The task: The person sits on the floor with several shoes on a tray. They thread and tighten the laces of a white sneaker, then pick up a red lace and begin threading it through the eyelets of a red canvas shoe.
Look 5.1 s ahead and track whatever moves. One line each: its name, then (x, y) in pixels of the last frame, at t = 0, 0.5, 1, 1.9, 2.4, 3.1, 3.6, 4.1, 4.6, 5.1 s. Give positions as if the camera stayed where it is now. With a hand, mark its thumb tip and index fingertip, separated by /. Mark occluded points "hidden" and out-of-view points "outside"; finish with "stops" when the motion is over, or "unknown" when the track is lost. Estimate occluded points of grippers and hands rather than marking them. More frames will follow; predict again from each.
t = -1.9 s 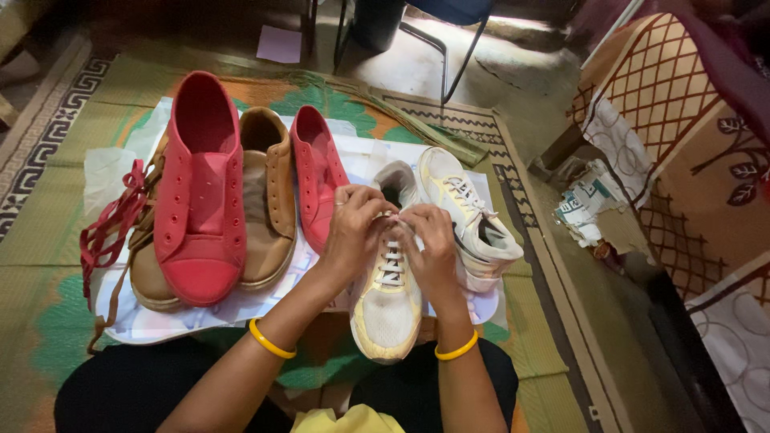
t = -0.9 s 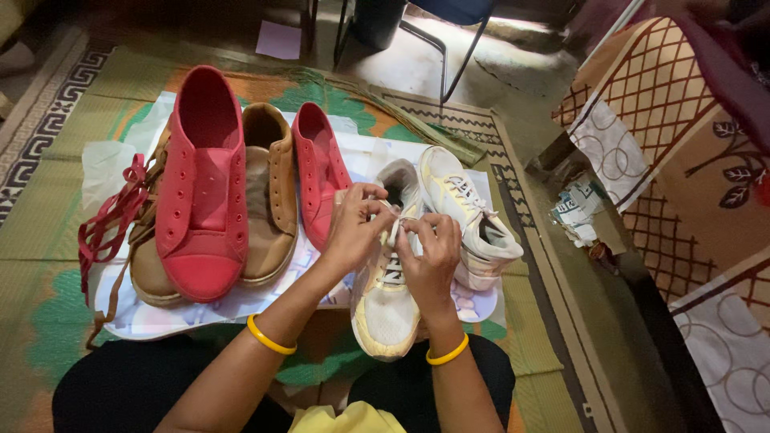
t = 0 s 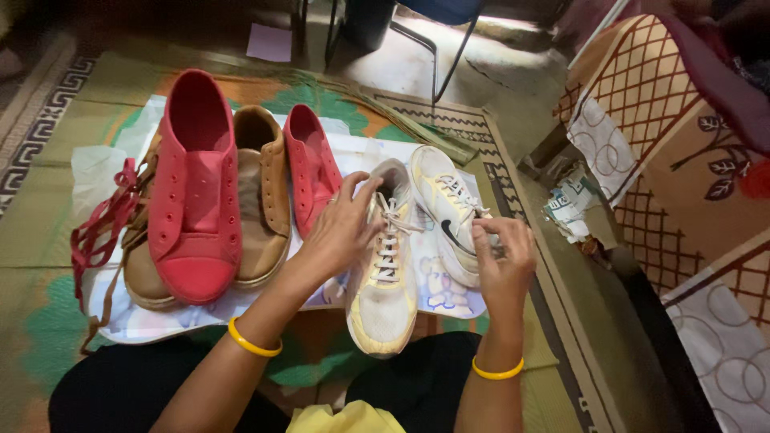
white and yellow sneaker: (385, 259) (382, 261) (420, 244) (389, 241) (389, 241) (411, 230) (530, 217) hidden hidden hidden
white and yellow sneaker: (452, 212) (452, 212) (452, 212) (452, 212) (438, 250) (457, 218) (579, 219) (506, 251) hidden hidden
red canvas shoe: (313, 166) (313, 166) (313, 166) (313, 166) (313, 166) (313, 166) (313, 166) (313, 166) (313, 166) (311, 182)
left hand: (380, 226)/(376, 184) (339, 239)/(349, 239) (366, 258)/(381, 244) (389, 307)/(356, 277) (386, 293)/(365, 274) (361, 312)/(354, 292) (368, 294)/(363, 286) (364, 284)/(366, 279) (373, 290)/(372, 284) (377, 288)/(373, 277)
right hand: (472, 229)/(477, 222) (402, 246)/(391, 218) (488, 240)/(495, 232) (477, 258)/(477, 247) (453, 262)/(470, 271) (472, 252)/(483, 239) (560, 247)/(577, 241) (490, 265)/(504, 262) (463, 206)/(464, 198) (275, 160)/(299, 149)

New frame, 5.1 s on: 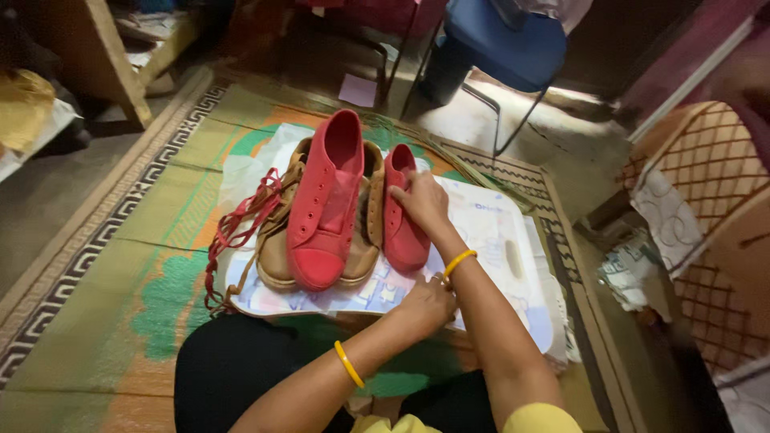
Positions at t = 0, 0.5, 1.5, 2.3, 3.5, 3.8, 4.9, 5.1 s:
red canvas shoe: (404, 210) (489, 184) (479, 265) (468, 262) stops
red shoelace: (247, 216) (247, 216) (247, 216) (247, 216) (206, 163) (448, 224) (416, 326) (416, 348)
left hand: (448, 314)/(445, 302) (450, 312)/(449, 308) (435, 288)/(433, 259) (447, 300)/(430, 279) (230, 107)/(233, 111) (460, 243)/(463, 230) (388, 299)/(381, 308) (249, 259)/(257, 285)
right hand: (387, 188)/(406, 181) (492, 164)/(509, 165) (509, 277)/(507, 273) (497, 287)/(512, 263) (529, 277)/(529, 275) (538, 290)/(539, 285) (637, 332)/(611, 332) (651, 338)/(630, 336)

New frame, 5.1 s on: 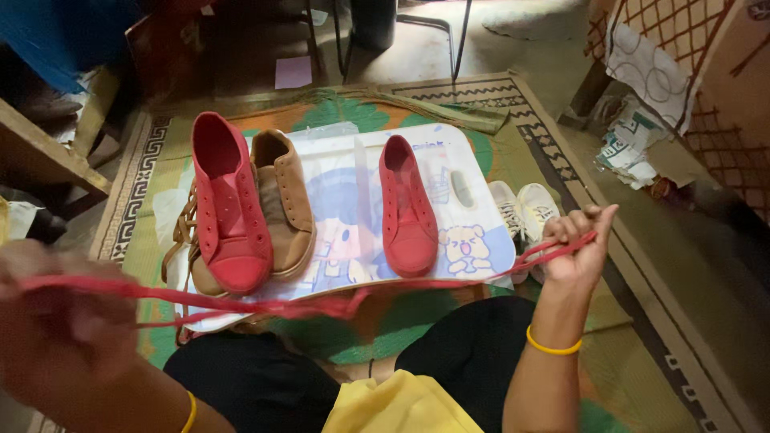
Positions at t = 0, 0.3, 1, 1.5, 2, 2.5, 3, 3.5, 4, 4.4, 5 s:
red canvas shoe: (407, 206) (407, 206) (407, 206) (407, 206) (407, 206) (407, 206) (407, 206) (401, 195) (397, 193) (396, 190) (401, 188)
red shoelace: (331, 306) (348, 311) (402, 277) (391, 284) (388, 278) (391, 286) (386, 288) (384, 301) (382, 301) (377, 301) (373, 316)
left hand: (33, 288)/(70, 307) (123, 297)/(142, 295) (405, 228)/(414, 217) (406, 244)/(400, 248) (387, 275)/(380, 283) (375, 217)/(380, 212) (378, 214)/(382, 211) (397, 210)/(383, 208) (377, 208)/(379, 205) (394, 219)/(378, 205) (392, 193)/(384, 193)
right hand: (621, 207)/(597, 213) (622, 210)/(592, 210) (445, 236)/(429, 208) (415, 216)/(413, 204) (514, 166)/(498, 166) (433, 195)/(429, 194) (415, 208)/(414, 203) (408, 208)/(408, 206) (406, 207)/(407, 204) stops

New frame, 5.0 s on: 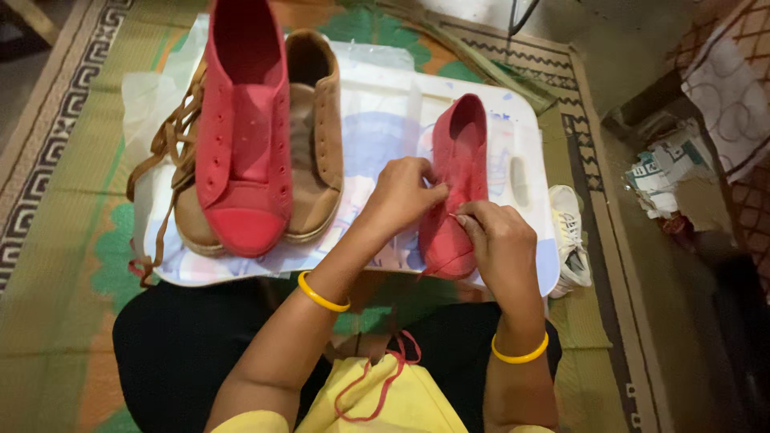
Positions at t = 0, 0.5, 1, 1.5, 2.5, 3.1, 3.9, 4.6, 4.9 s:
red shoelace: (397, 339) (387, 348) (379, 349) (380, 348) (383, 355) (382, 360) stops
left hand: (443, 189)/(430, 182) (443, 190)/(434, 182) (437, 241)/(428, 191) (440, 237)/(430, 193) (453, 230)/(437, 189) stops
right hand: (462, 219)/(464, 212) (454, 210)/(461, 207) (466, 203)/(468, 197) (463, 204)/(465, 198) (468, 203)/(469, 193) (458, 205)/(447, 199) (463, 199)/(452, 182) (471, 194)/(471, 195) (474, 203)/(474, 192)

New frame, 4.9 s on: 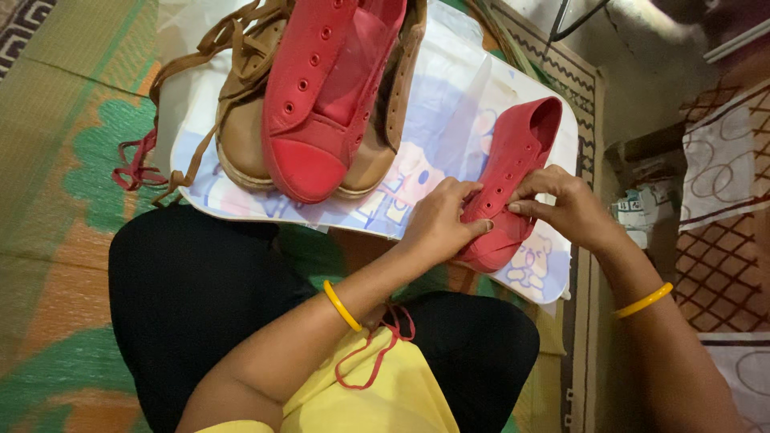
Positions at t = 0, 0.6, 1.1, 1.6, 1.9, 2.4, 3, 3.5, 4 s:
right hand: (514, 210)/(516, 198) (505, 201)/(509, 195) (501, 201)/(491, 189) (505, 200)/(495, 193) (508, 198)/(496, 189) (505, 201)/(494, 188) (507, 200)/(501, 193) (502, 193)/(493, 179) (503, 200)/(494, 192)

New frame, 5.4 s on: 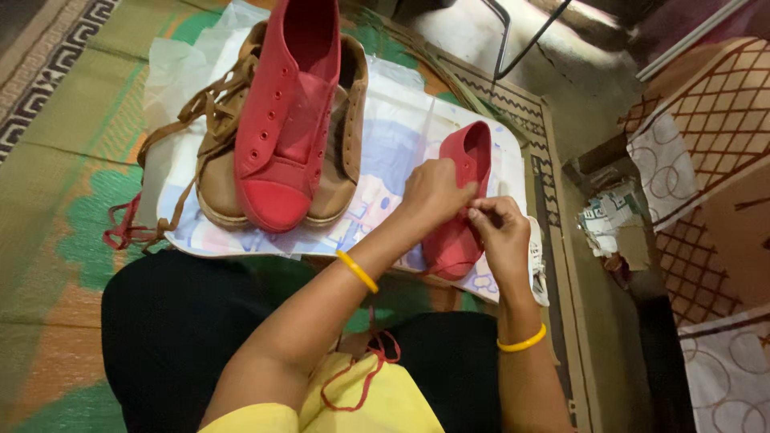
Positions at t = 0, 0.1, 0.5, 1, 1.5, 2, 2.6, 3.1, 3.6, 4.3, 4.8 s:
red shoelace: (373, 356) (375, 352) (371, 355) (368, 352) (381, 359) (388, 362) (387, 364) (385, 364) (381, 357) stops
left hand: (472, 189)/(451, 184) (473, 194)/(454, 183) (464, 185)/(449, 179) (456, 188)/(438, 184) (440, 225)/(425, 207) (446, 266)/(434, 196) (441, 299)/(431, 199) (440, 296)/(431, 198) (446, 290)/(438, 194) (455, 244)/(437, 197) (448, 249)/(442, 198)
right hand: (472, 211)/(475, 207) (471, 211)/(475, 207) (467, 210)/(466, 199) (460, 207)/(464, 200) (449, 223)/(456, 215) (451, 222)/(456, 213) (451, 223)/(457, 214) (449, 225)/(454, 214) (461, 226)/(465, 218) (471, 228)/(470, 222) (466, 223)/(468, 218)

